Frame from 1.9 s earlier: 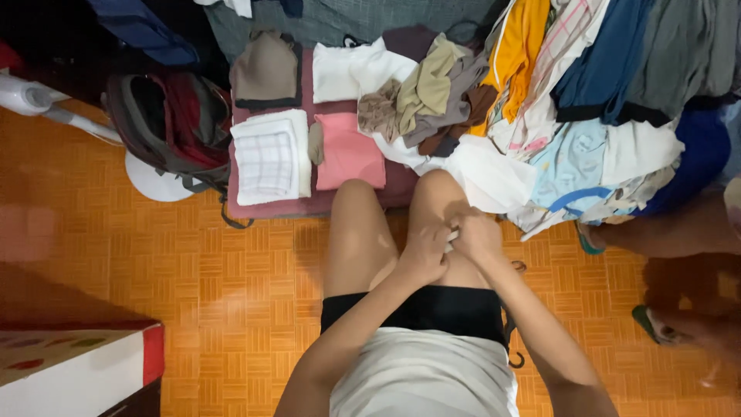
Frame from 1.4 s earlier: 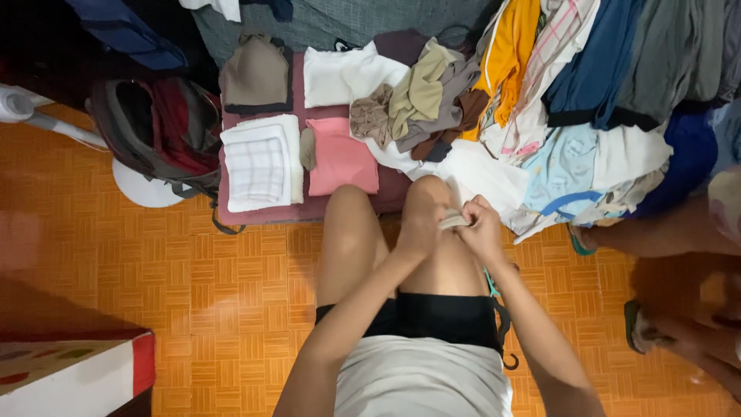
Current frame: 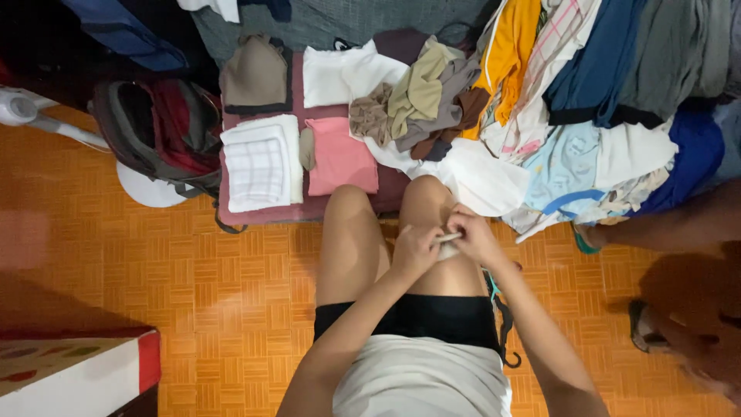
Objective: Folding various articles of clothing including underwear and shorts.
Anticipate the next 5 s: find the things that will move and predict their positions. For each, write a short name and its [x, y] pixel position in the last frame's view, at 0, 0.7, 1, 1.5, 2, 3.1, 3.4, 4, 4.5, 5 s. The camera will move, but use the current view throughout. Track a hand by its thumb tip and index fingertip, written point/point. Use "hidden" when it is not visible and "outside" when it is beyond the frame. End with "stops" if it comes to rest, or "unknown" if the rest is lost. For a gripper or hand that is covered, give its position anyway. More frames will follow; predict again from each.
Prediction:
pale grey-beige rolled underwear: [447, 243] [450, 237] [438, 232] [436, 219] [407, 201] [309, 135] stops
khaki underwear: [417, 88] [417, 88] [417, 88] [417, 88] [417, 88] [437, 110] [449, 117] [417, 211] [421, 164] [391, 180]
left hand: [441, 238]/[439, 239] [445, 247]/[441, 244] [431, 232]/[423, 229] [424, 219]/[423, 222] [412, 210]/[413, 193] [427, 127]/[413, 106] [436, 144]/[417, 121] [410, 195]/[434, 183] [336, 162]/[345, 151] [261, 208]/[265, 192]
right hand: [449, 239]/[455, 232] [451, 231]/[456, 226] [450, 226]/[459, 225] [450, 214]/[456, 211] [429, 201]/[434, 197] [436, 91]/[427, 56] [460, 90]/[442, 71] [404, 202]/[364, 162] [495, 124]/[481, 134] [527, 141]/[515, 114]

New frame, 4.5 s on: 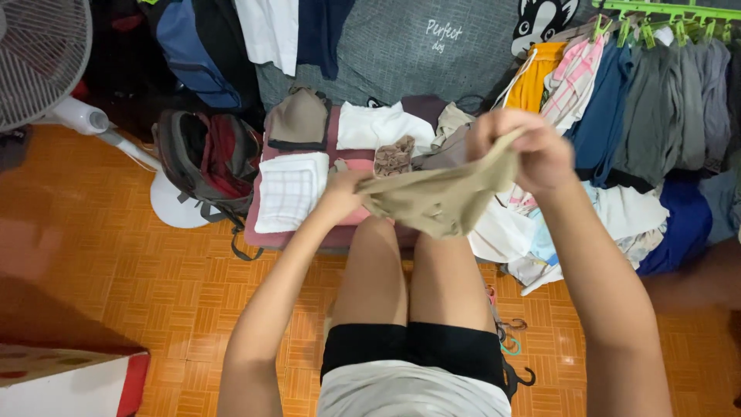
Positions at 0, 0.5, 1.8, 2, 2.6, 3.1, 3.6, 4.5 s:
khaki underwear: [442, 195] [419, 201] [407, 174] [407, 166] [417, 206] [390, 210] [411, 231] [414, 252]
left hand: [366, 192]/[374, 184] [316, 204]/[320, 192] [295, 168]/[284, 170] [300, 140]/[298, 123] [406, 147]/[408, 146] [315, 167]/[302, 163] [315, 265]/[324, 260] [355, 290]/[356, 278]
right hand: [511, 150]/[499, 159] [530, 181]/[521, 159] [532, 127]/[545, 135] [513, 128]/[525, 139] [430, 221]/[428, 181] [502, 202]/[498, 189] [508, 261]/[501, 253] [469, 296]/[473, 281]

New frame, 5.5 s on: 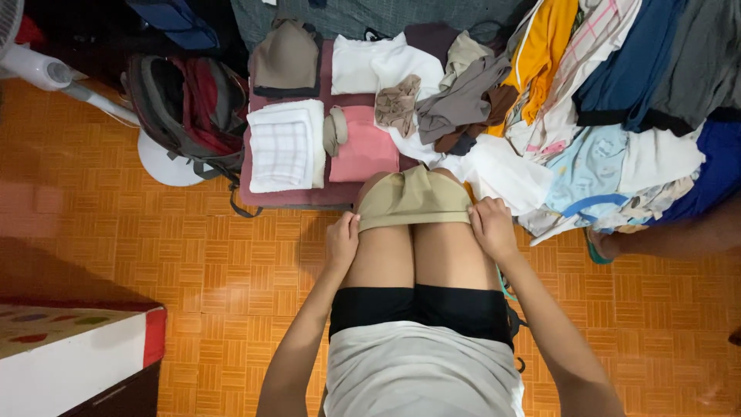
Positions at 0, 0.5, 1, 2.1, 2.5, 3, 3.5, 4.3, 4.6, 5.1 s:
khaki underwear: [415, 199] [411, 199] [411, 191] [419, 183] [457, 239] [451, 246] [457, 242] [466, 233] [460, 232] [459, 245]
left hand: [358, 217]/[355, 219] [366, 232]/[363, 223] [361, 212]/[361, 206] [386, 193]/[388, 188] [428, 231]/[431, 236] [446, 243]/[443, 237] [439, 306]/[447, 275] [455, 240]/[450, 214] [449, 238]/[448, 223] [453, 237]/[457, 230]
right hand: [470, 211]/[474, 212] [464, 226]/[465, 216] [464, 205]/[458, 198] [458, 190]/[452, 182] [515, 201]/[509, 197] [460, 228]/[463, 225] [452, 243]/[446, 234] [463, 242]/[490, 210] [467, 244]/[464, 226] [471, 261]/[459, 249]

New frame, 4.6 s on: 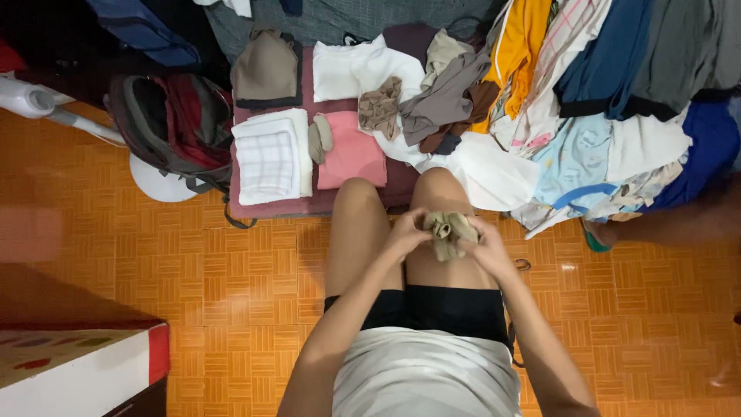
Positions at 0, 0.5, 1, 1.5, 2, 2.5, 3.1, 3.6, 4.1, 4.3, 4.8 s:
khaki underwear: [448, 232] [448, 244] [456, 246] [458, 229] [460, 218] [453, 241] [458, 216] [454, 225] [448, 239] [449, 234] [455, 243]
left hand: [438, 238]/[437, 222] [442, 236]/[446, 229] [450, 250]/[457, 232] [455, 240]/[454, 223] [445, 226]/[442, 225] [449, 248]/[442, 230] [447, 236]/[449, 219] [447, 233]/[439, 221] [439, 234]/[437, 231] [442, 236]/[431, 236] [443, 249]/[437, 240]
right hand: [455, 243]/[451, 225] [460, 260]/[447, 248] [459, 248]/[454, 217] [463, 225]/[466, 218] [454, 219]/[462, 208] [468, 245]/[460, 230] [462, 211]/[469, 208] [457, 232]/[462, 222] [465, 248]/[454, 233] [450, 243]/[455, 231] [466, 242]/[471, 234]

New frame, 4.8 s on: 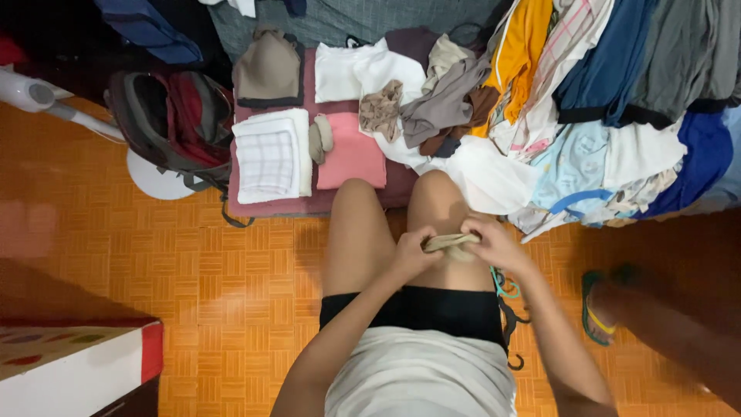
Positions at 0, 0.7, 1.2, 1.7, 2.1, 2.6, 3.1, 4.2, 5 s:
khaki underwear: [452, 244] [454, 236] [462, 223] [455, 219] [455, 215] [436, 206] [426, 211] [330, 107] [337, 121]
mauve-grey underwear: [442, 101] [442, 101] [442, 101] [442, 101] [442, 101] [442, 101] [442, 101] [424, 75] [450, 181]
left hand: [440, 250]/[434, 241] [442, 253]/[440, 242] [439, 232]/[433, 220] [437, 230]/[434, 227] [429, 214]/[421, 212] [435, 239]/[427, 243] [425, 214]/[414, 218] [337, 133]/[328, 110] [396, 132]/[392, 128]
right hand: [463, 243]/[468, 235] [466, 226]/[469, 215] [478, 220]/[482, 221] [471, 215]/[477, 216] [458, 219]/[472, 201] [440, 211]/[447, 190] [428, 218]/[423, 200] [437, 115]/[436, 99] [526, 202]/[523, 207]

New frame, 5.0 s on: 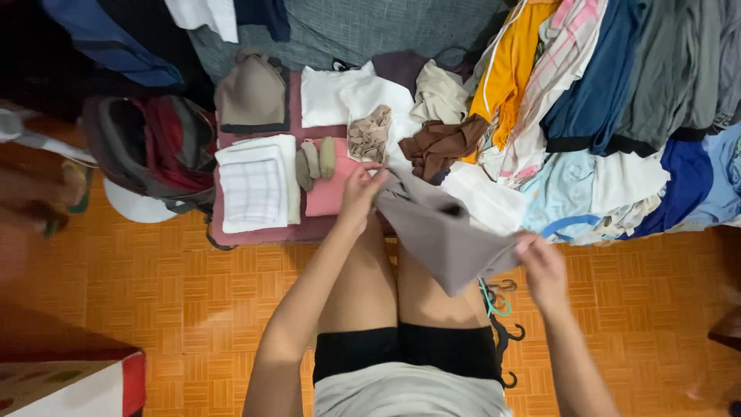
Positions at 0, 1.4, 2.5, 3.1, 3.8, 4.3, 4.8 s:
mauve-grey underwear: [446, 232] [455, 276] [411, 308] [404, 339] [403, 288] stops
left hand: [390, 176]/[385, 170] [345, 245]/[341, 237] [281, 327]/[296, 315] [322, 389]/[330, 372] [355, 212]/[351, 212] [335, 259]/[336, 261] [392, 295]/[377, 256]
right hand: [521, 248]/[519, 252] [577, 251]/[586, 227] [547, 304]/[541, 292] [501, 374]/[500, 368] [426, 203]/[430, 196] [450, 261]/[458, 266] [403, 204]/[401, 199]

